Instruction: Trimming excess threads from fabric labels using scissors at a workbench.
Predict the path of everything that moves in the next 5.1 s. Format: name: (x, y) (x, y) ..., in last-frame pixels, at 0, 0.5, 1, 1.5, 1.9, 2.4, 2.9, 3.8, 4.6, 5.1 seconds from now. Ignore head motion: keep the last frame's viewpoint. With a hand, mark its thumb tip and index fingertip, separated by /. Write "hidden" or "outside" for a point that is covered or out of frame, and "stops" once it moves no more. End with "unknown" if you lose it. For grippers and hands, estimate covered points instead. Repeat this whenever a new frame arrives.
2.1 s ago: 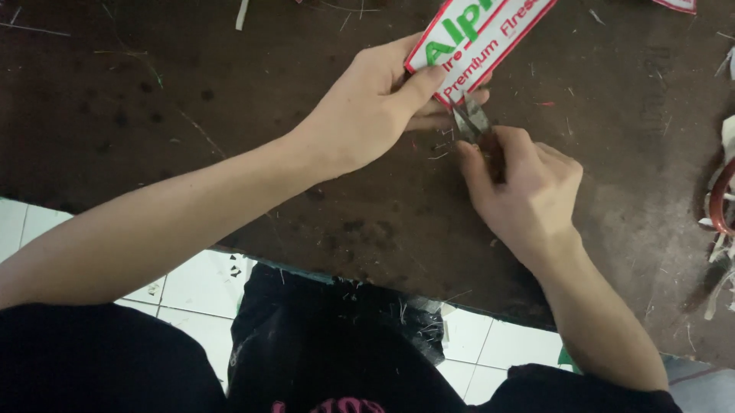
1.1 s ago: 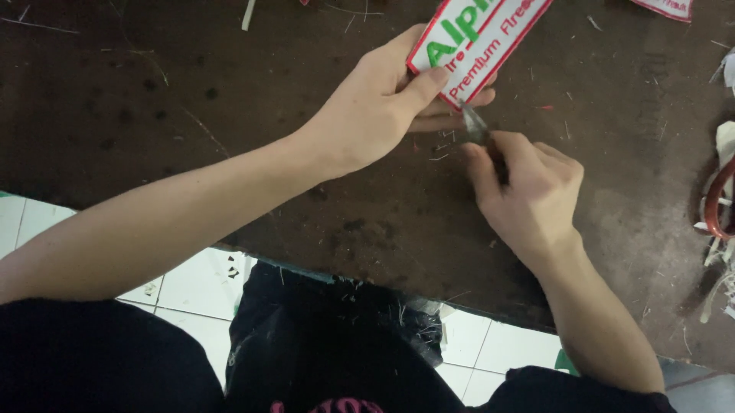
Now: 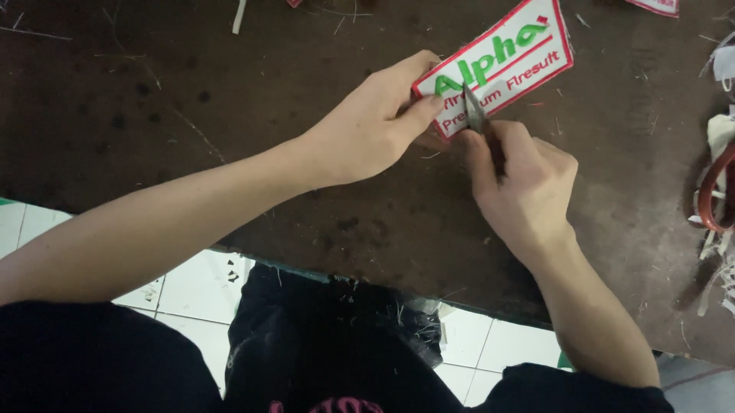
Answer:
Alpha embroidered label: (496, 69) (490, 67) (485, 83) (492, 82) (483, 76) (470, 82) (467, 85) (501, 54) (469, 86) (467, 116)
yellow-handled thread snips: (479, 120) (488, 115) (482, 122) (531, 106) (577, 92) (568, 92) (565, 105) (598, 87) (600, 78) (578, 87)
left hand: (448, 103)/(460, 92) (446, 97)/(470, 82) (447, 101)/(456, 99) (453, 111)/(446, 102) (443, 63)/(423, 68) (431, 32)/(392, 73) (458, 97)/(446, 85) (442, 69)/(444, 70) (433, 75)/(452, 48) (432, 94)/(464, 68)
right hand: (471, 133)/(491, 144) (473, 131)/(502, 137) (464, 137)/(497, 138) (566, 113)/(558, 93) (517, 92)/(530, 126) (513, 91)/(522, 121) (509, 102)/(502, 128) (547, 78)/(535, 111) (537, 92)/(529, 82) (530, 97)/(511, 89)

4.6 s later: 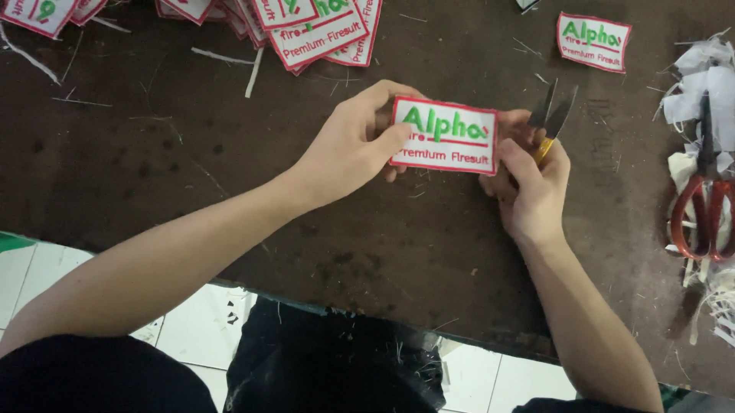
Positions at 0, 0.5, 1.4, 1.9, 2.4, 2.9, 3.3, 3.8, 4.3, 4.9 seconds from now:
Alpha embroidered label: (444, 135) (446, 160) (429, 208) (441, 165) (446, 143) (486, 131) (599, 45) stops
yellow-handled thread snips: (550, 128) (536, 135) (518, 174) (536, 154) (538, 151) (587, 129) (711, 51) (554, 104) (563, 114) (493, 171)
Alpha embroidered label: (285, 9) (285, 9) (285, 9) (285, 9) (285, 9) (285, 9) (285, 9) (348, 13) (407, 17) (432, 186)
left hand: (408, 129)/(424, 107) (409, 145)/(435, 123) (410, 158)/(431, 154) (409, 123)/(421, 117) (408, 116)/(413, 111) (397, 105)/(408, 110) (396, 111)/(403, 107) (347, 40)/outside outside/(367, 9) (438, 179)/(457, 188)
right hand: (500, 140)/(493, 132) (497, 144)/(480, 137) (476, 171)/(479, 192) (500, 156)/(491, 171) (490, 145)/(495, 163) (545, 135)/(542, 134) (695, 41)/(685, 69) (556, 113)/(559, 101) (561, 115)/(558, 108) (468, 167)/(484, 159)

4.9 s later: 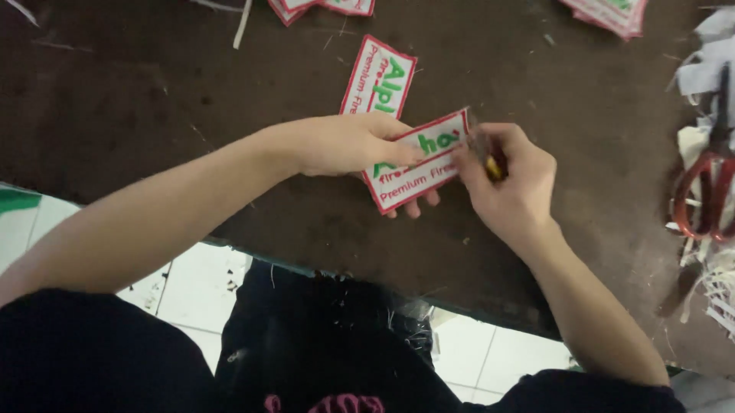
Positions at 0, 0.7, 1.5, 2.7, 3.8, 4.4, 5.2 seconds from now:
yellow-handled thread snips: (486, 151) (524, 170) (450, 200) (448, 201) (471, 190) (480, 183) (471, 181)
Alpha embroidered label: (418, 162) (433, 146) (418, 148) (438, 147) (425, 114) (428, 117) (428, 120)
left hand: (427, 157)/(448, 168) (424, 145)/(430, 161) (418, 145)/(435, 179) (421, 150)/(428, 182) (409, 133)/(435, 110) (417, 138)/(433, 138) (419, 144)/(432, 146)
right hand: (461, 148)/(477, 139) (498, 161)/(512, 179) (439, 209)/(468, 182) (433, 211)/(455, 192) (458, 201)/(496, 180) (467, 196)/(509, 183) (459, 198)/(502, 180)

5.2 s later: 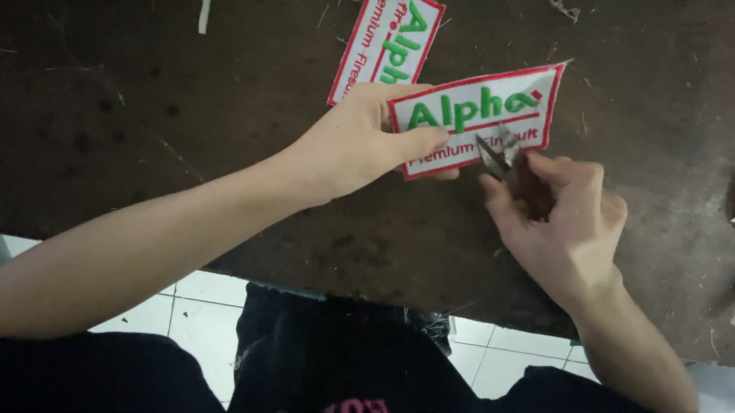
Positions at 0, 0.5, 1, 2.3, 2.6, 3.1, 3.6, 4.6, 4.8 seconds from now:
yellow-handled thread snips: (508, 164) (506, 165) (519, 159) (549, 160) (544, 169) (541, 167) (560, 162) (580, 148) (585, 145)
Alpha embroidered label: (475, 122) (474, 121) (473, 109) (449, 109) (451, 102) (451, 109) (453, 115) (463, 144) (455, 126)
left hand: (451, 135)/(465, 132) (450, 138)/(466, 129) (454, 135)/(468, 121) (432, 106)/(430, 108) (426, 94)/(440, 95) (427, 101)/(438, 99) (431, 106)/(443, 112) (446, 143)/(485, 143) (443, 132)/(474, 124)
right hand: (491, 184)/(548, 165) (490, 181)/(542, 163) (509, 165)/(530, 163) (536, 163)/(570, 182) (528, 168)/(569, 191) (525, 171)/(562, 192) (541, 171)/(578, 193) (656, 136)/(662, 110) (547, 155)/(596, 126)

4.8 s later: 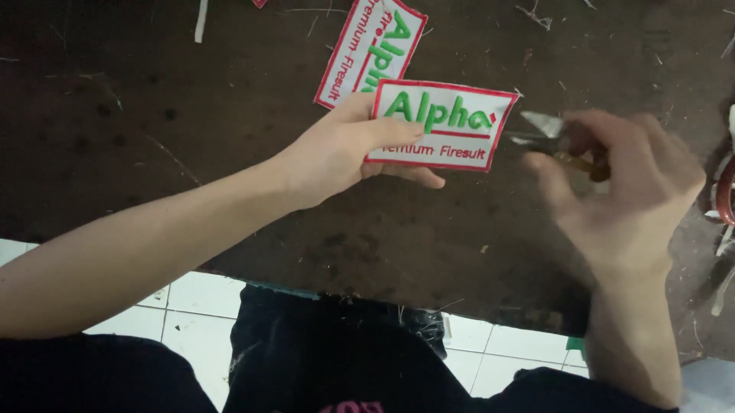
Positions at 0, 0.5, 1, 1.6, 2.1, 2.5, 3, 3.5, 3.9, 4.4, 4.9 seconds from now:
yellow-handled thread snips: (560, 142) (545, 150) (531, 154) (528, 164) (543, 156) (539, 156) stops
Alpha embroidered label: (439, 125) (437, 130) (440, 139) stops
left hand: (426, 130)/(456, 123) (429, 137)/(456, 132) (430, 148)/(459, 148) (430, 145)/(460, 134) (430, 147)/(456, 131) (432, 142)/(470, 138) (432, 141)/(472, 128) (432, 136)/(464, 131) (435, 143)/(469, 145) (438, 143)/(472, 145) (435, 142)/(464, 137)
right hand: (526, 152)/(570, 125) (510, 155)/(561, 134) (513, 174)/(538, 158) (499, 182)/(536, 157) (517, 171)/(556, 157) (511, 170)/(558, 168) (508, 166)/(552, 170) (509, 171)/(554, 160) (510, 170)/(557, 158) (510, 175)/(554, 161) (512, 171)/(544, 170)

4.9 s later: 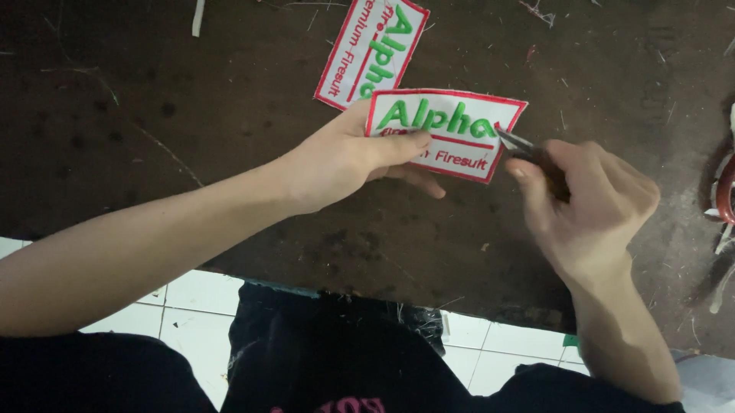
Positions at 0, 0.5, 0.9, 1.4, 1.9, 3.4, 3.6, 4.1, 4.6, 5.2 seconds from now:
yellow-handled thread snips: (536, 156) (530, 163) (633, 128) (607, 139) (500, 152) (465, 162) (462, 161) (491, 157) (488, 145) (506, 145)
Alpha embroidered label: (442, 133) (442, 123) (453, 105) (454, 101) (461, 86) (478, 112) (482, 115) (470, 83) (478, 91) (475, 95)
left hand: (435, 138)/(464, 133) (434, 127)/(464, 120) (440, 110)/(477, 119) (421, 91)/(449, 108) (411, 79)/(460, 89) (424, 111)/(466, 142) (427, 114)/(475, 133) (411, 92)/(455, 98) (420, 103)/(467, 118) (433, 123)/(470, 93)
right hand: (512, 168)/(544, 167) (506, 175)/(538, 168) (662, 149)/(590, 122) (578, 117)/(543, 117) (481, 152)/(499, 120) (437, 167)/(485, 171) (438, 166)/(481, 170) (458, 169)/(503, 158) (468, 152)/(506, 161) (481, 154)/(526, 147)

